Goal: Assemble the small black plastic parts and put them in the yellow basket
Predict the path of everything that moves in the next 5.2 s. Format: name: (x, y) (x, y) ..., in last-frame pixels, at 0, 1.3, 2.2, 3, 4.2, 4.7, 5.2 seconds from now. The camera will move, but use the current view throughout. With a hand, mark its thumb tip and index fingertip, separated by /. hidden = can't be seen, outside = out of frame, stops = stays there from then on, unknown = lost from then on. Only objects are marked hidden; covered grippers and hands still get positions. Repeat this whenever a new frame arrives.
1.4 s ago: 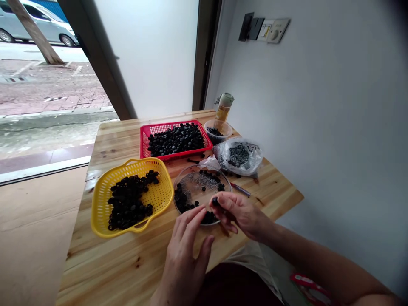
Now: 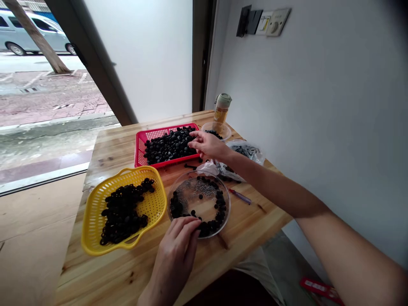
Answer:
small black plastic disc: hidden (204, 183) (225, 194) (224, 194) (208, 229) (206, 226) (211, 215)
left hand: (195, 232)/(203, 226) (204, 183)/(202, 182) (199, 195)/(202, 195) (204, 194)/(205, 197) (207, 228)/(204, 229) (189, 224)/(190, 214) (142, 199)/(142, 203)
right hand: (190, 148)/(188, 143) (201, 187)/(201, 182) (225, 197)/(221, 188) (226, 196)/(222, 192) (212, 234)/(207, 230) (209, 228)/(206, 221) (212, 218)/(207, 213)

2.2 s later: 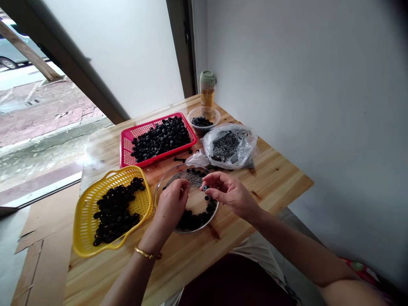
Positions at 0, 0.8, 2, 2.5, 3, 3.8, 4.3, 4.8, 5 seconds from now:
small black plastic disc: (205, 188) (205, 188) (186, 226) (185, 223) (190, 211) (172, 223) (180, 224) (179, 226) (178, 227)
small black plastic ring: hidden hidden hidden hidden hidden (158, 215) (171, 222) (170, 228) (171, 228)
left hand: (187, 188)/(190, 188) (193, 186)/(196, 189) (187, 225)/(182, 227) (169, 222)/(170, 211) (132, 198)/(134, 202) (155, 218)/(159, 215) (173, 227)/(172, 219) (172, 233)/(171, 223) (172, 233)/(171, 223)
right hand: (203, 191)/(203, 181) (205, 189)/(204, 185) (190, 230)/(185, 227) (186, 225)/(185, 217) (189, 215)/(187, 209) (176, 226)/(172, 218) (181, 227)/(179, 218) (179, 232)/(180, 221) (176, 234)/(176, 226)

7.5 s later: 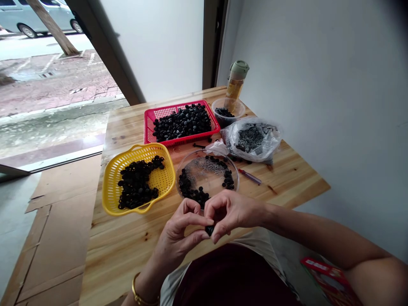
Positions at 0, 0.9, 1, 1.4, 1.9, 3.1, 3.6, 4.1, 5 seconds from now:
small black plastic disc: hidden hidden hidden hidden (222, 165) (235, 179) (237, 181) (232, 187) (216, 197)
left hand: (207, 234)/(213, 224) (190, 202)/(196, 192) (189, 201)/(196, 193) (189, 203)/(196, 197) (201, 175)/(205, 176) (199, 170)/(201, 172) (206, 172)/(207, 175) (224, 183)/(224, 183) (207, 199)/(206, 187)
right hand: (213, 250)/(211, 228) (191, 129)/(190, 125) (195, 147)/(192, 149) (205, 183)/(201, 185) (223, 169)/(214, 165) (236, 182)/(230, 178) (239, 184)/(233, 180) (234, 191)/(231, 185) (217, 200)/(216, 196)

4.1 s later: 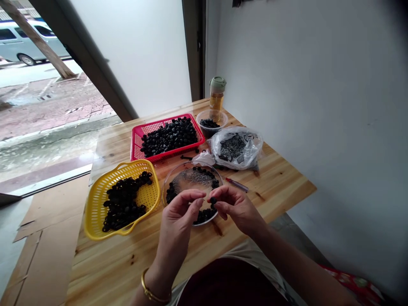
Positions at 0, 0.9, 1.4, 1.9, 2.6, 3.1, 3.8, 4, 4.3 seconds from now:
small black plastic disc: (213, 201) (197, 212) (197, 208) (197, 211) (187, 215) (189, 214) (193, 212) (199, 208) (196, 211)
small black plastic ring: hidden hidden hidden hidden (166, 211) (173, 210) (176, 214) (176, 215) (182, 215)
left hand: (203, 198)/(203, 198) (187, 215)/(187, 202) (146, 208)/(143, 211) (153, 202)/(157, 204) (163, 213)/(168, 203) (172, 213)/(173, 200) (178, 217)/(176, 208) (180, 217)/(178, 208) (183, 219)/(181, 208)
right hand: (214, 205)/(212, 198) (197, 216)/(198, 210) (197, 210)/(197, 207) (197, 212)/(196, 209) (189, 217)/(187, 213) (191, 218)/(189, 212) (194, 215)/(193, 209) (199, 211)/(198, 207) (197, 214)/(195, 210)

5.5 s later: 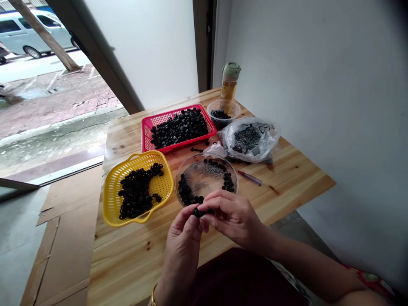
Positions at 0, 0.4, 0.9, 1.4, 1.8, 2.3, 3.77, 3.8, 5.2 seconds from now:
small black plastic disc: (200, 212) (200, 214) (206, 224) (210, 228) (204, 222) (203, 185) hidden hidden hidden
small black plastic ring: (197, 213) (198, 214) (205, 224) (209, 229) (204, 223) (203, 185) hidden hidden hidden
left hand: (196, 216)/(195, 208) (197, 217)/(196, 209) (202, 224)/(204, 219) (206, 230)/(210, 224) (202, 225)/(204, 219) (192, 212)/(192, 194) (188, 213)/(195, 209) (188, 213)/(195, 209) (214, 185)/(215, 187)
right hand: (203, 216)/(198, 213) (204, 218)/(199, 216) (207, 231)/(207, 212) (215, 238)/(208, 225) (207, 229)/(203, 224) (201, 184)/(200, 185) (204, 198)/(200, 195) (205, 198)/(200, 195) (235, 183)/(232, 180)

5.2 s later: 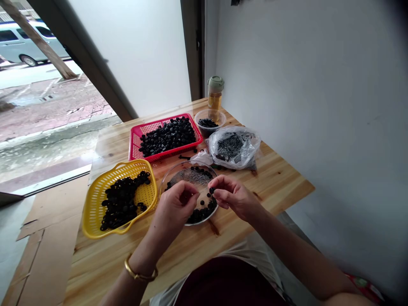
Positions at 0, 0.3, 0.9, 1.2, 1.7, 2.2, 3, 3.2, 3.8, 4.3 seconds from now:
small black plastic disc: (212, 190) (204, 200) (197, 198) (192, 202) (176, 211) (180, 220) (182, 217) (181, 216) (178, 216) (175, 218)
left hand: (196, 194)/(197, 196) (196, 205)/(197, 206) (145, 202)/(152, 195) (138, 207)/(143, 208) (165, 218)/(168, 215) (170, 216)/(175, 210) (172, 222)/(174, 215) (171, 221)/(174, 213) (168, 218)/(172, 209) (171, 221)/(173, 212)
right hand: (213, 192)/(212, 188) (205, 200)/(202, 197) (196, 199)/(195, 197) (191, 202)/(191, 200) (178, 210)/(177, 209) (182, 220)/(180, 216) (182, 218)/(182, 214) (182, 218)/(181, 213) (179, 217)/(174, 216) (177, 220)/(174, 218)

